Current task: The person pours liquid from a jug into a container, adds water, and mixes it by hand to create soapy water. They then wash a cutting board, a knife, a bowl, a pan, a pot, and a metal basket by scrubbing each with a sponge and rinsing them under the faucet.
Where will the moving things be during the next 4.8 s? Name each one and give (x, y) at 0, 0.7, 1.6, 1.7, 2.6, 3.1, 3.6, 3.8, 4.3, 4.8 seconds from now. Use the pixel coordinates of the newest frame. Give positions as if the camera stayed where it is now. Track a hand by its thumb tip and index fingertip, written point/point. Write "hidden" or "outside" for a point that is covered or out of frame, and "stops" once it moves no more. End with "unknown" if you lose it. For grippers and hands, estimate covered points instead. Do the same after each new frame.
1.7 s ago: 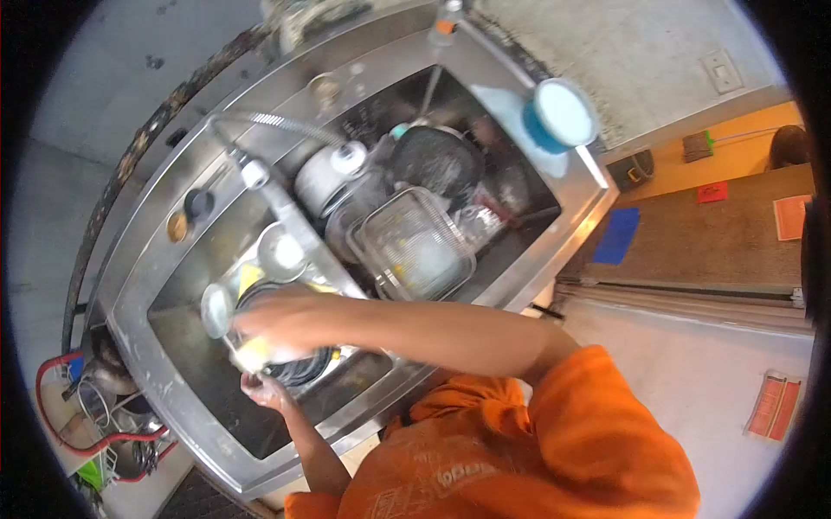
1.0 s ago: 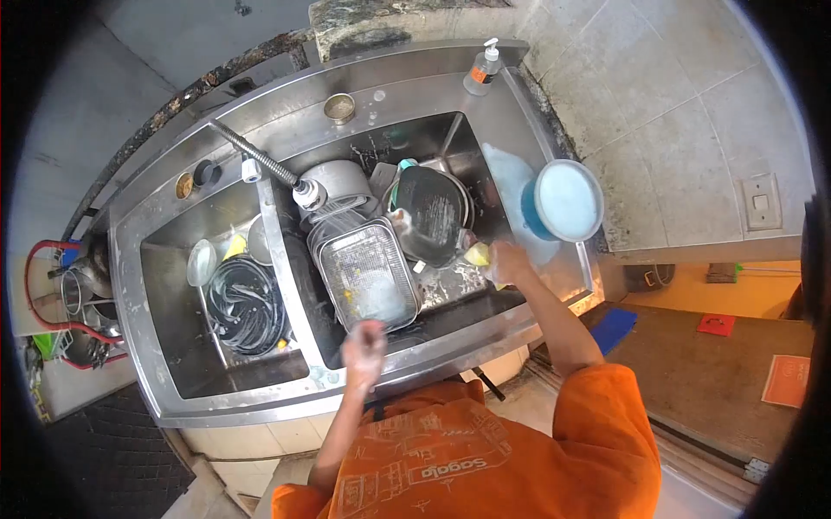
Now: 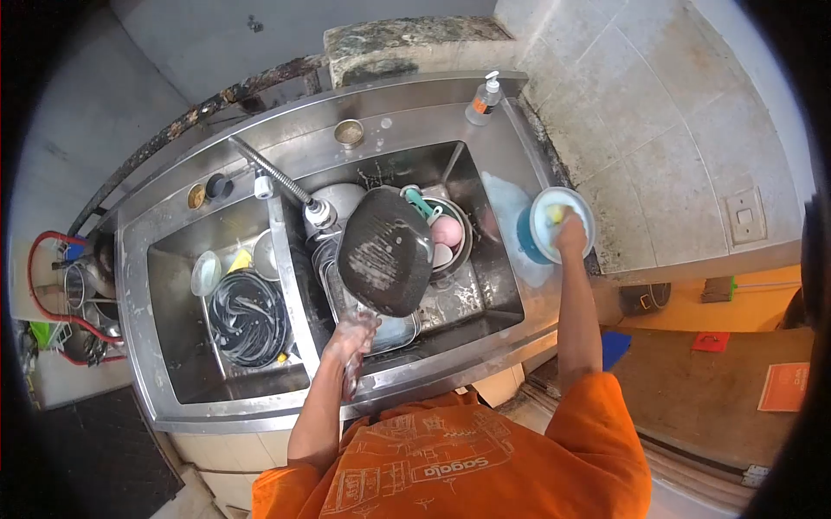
yellow sponge with dark scouring pad: (556, 214) (391, 236) (519, 218) (461, 227) (418, 224) (509, 211) (413, 253) (411, 184) (304, 351) (386, 330)
square grill pan with burnt underside: (384, 253) (432, 265) (435, 235) (428, 241) (422, 287) (393, 164) (411, 202) (423, 236) (293, 283) (233, 317)
left hand: (380, 322)/(371, 322) (415, 347)/(410, 345) (420, 331)/(414, 320) (425, 338)/(418, 331) (374, 359)/(367, 352) (369, 335)/(365, 314) (400, 351)/(398, 338) (405, 371)/(403, 359) (311, 412)/(310, 404) (244, 362)/(239, 360)
right hand: (561, 223)/(568, 210) (416, 246)/(404, 216) (497, 221)/(501, 212) (453, 248)/(459, 224) (409, 256)/(411, 248) (491, 182)/(487, 161) (420, 226)/(423, 196) (409, 211)/(440, 168) (311, 352)/(288, 314) (378, 332)/(378, 327)

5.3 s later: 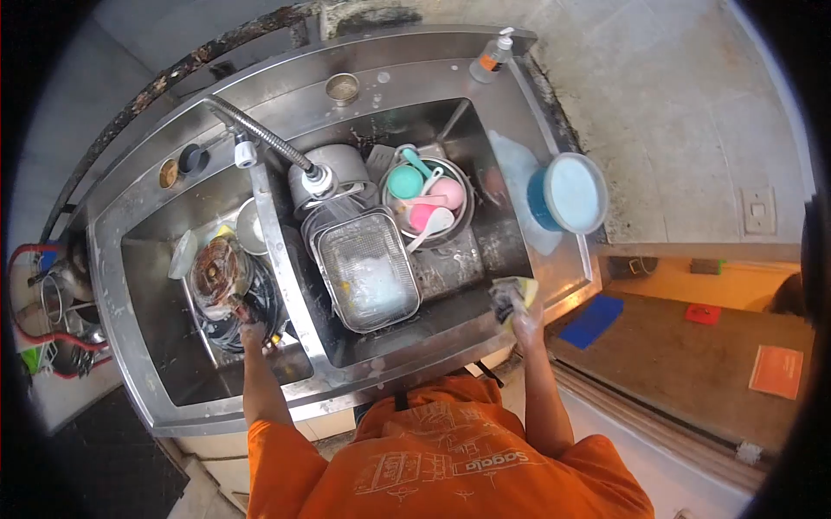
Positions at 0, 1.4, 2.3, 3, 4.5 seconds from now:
yellow sponge with dark scouring pad: (512, 297) (516, 313) (405, 259) hidden (206, 302)
round aluminium pot: (331, 175) (388, 179) (315, 313) (289, 320) (216, 328)
left hand: (257, 321)/(249, 322) (372, 216)/(375, 213) (288, 376)/(281, 364) (249, 385)/(226, 358) (163, 416)/(177, 391)
right hand: (511, 289)/(507, 287) (516, 305)/(510, 301) (418, 270)/(413, 249) (311, 301)/(306, 288) (221, 337)/(211, 316)

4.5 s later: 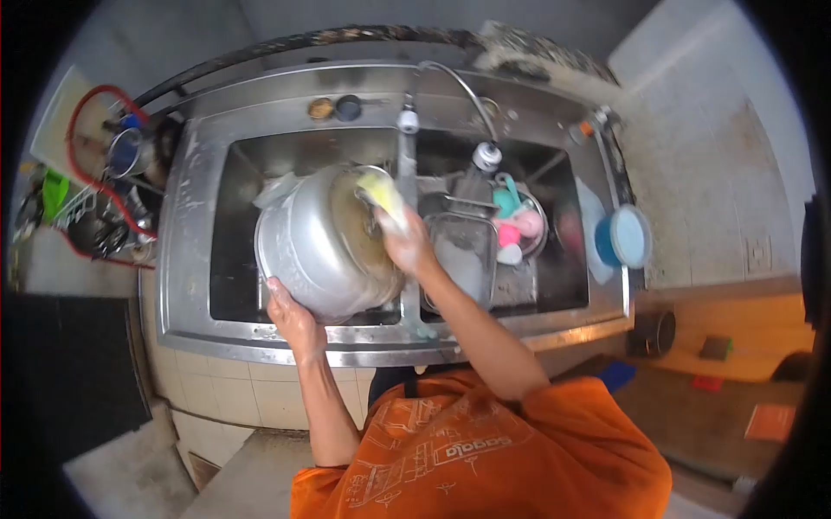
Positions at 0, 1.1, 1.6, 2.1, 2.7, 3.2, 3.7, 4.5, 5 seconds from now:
yellow sponge with dark scouring pad: (379, 195) (571, 295) (601, 310) (536, 256) (528, 252) (520, 248) (542, 220) (463, 282) (550, 289)
round aluminium pot: (331, 243) (270, 272) stops
small rectangular steel container: (470, 197) (470, 197) (479, 194) (557, 247) (513, 216) (487, 209) (519, 245) (450, 237) (365, 261)
left hand: (268, 276)/(291, 264) (325, 259)/(318, 252) (474, 201)/(473, 198) (544, 237)/(543, 236) (526, 239)/(510, 245) (481, 216)/(486, 215) (503, 244)/(498, 249) (449, 268)/(455, 257) (361, 257)/(361, 246)
right hand: (376, 230)/(373, 210) (568, 294)/(568, 288) (599, 304)/(595, 302) (550, 249)/(547, 244) (521, 227)/(512, 221) (532, 216)/(516, 208) (543, 234)/(546, 213) (479, 257)/(465, 248) (561, 288)/(547, 281)

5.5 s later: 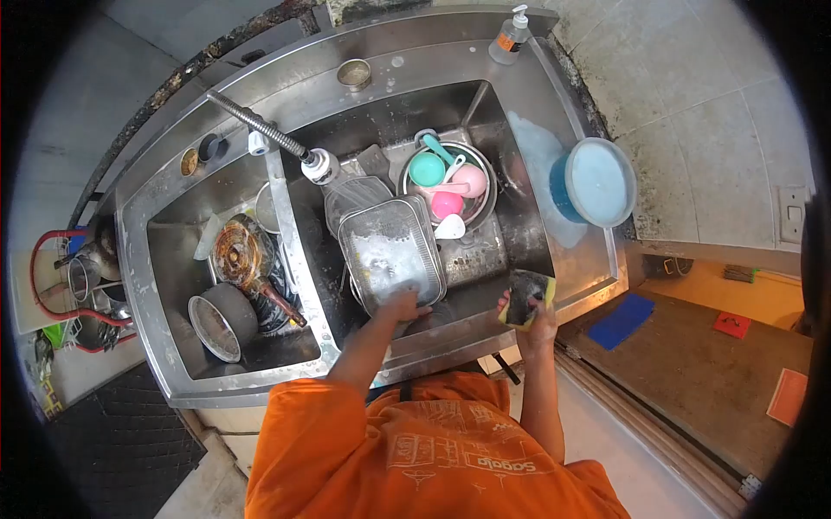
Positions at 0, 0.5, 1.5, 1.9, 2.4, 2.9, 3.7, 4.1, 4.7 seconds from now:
yellow sponge with dark scouring pad: (528, 298) (531, 305) (427, 287) (443, 266) (453, 240) (342, 324) (261, 395) (326, 255) (293, 298)
wire mesh basket: (390, 257) (398, 256) (421, 244) (409, 274) (380, 317) (341, 305) (269, 291) (254, 341) (305, 315)
left hand: (424, 307)/(413, 296) (388, 260)/(386, 264) (361, 277)/(371, 276) (333, 289)/(348, 300) (289, 316)/(318, 333) (253, 324)/(273, 329) (223, 360)/(236, 361) (217, 389)/(234, 390) (336, 390)/(328, 369)
right hand: (533, 299)/(521, 288) (537, 306)/(526, 297) (450, 303)/(447, 281) (456, 282)/(450, 269) (425, 279)/(422, 250) (361, 343)/(334, 328) (275, 404)/(263, 388) (334, 268)/(322, 252) (310, 306)/(303, 298)

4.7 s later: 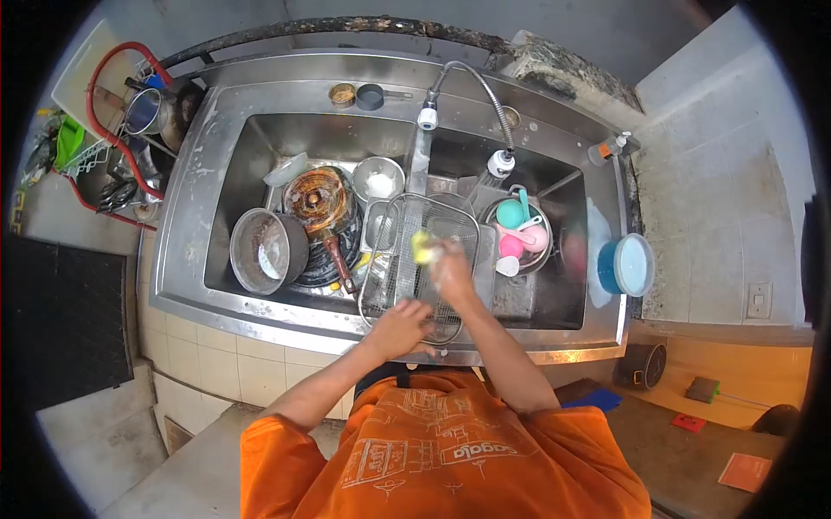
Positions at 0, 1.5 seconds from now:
yellow sponge with dark scouring pad: (423, 247) (362, 231)
left hand: (429, 341)/(428, 319) (360, 270)/(358, 246)
right hand: (438, 259)/(433, 251) (383, 240)/(374, 227)

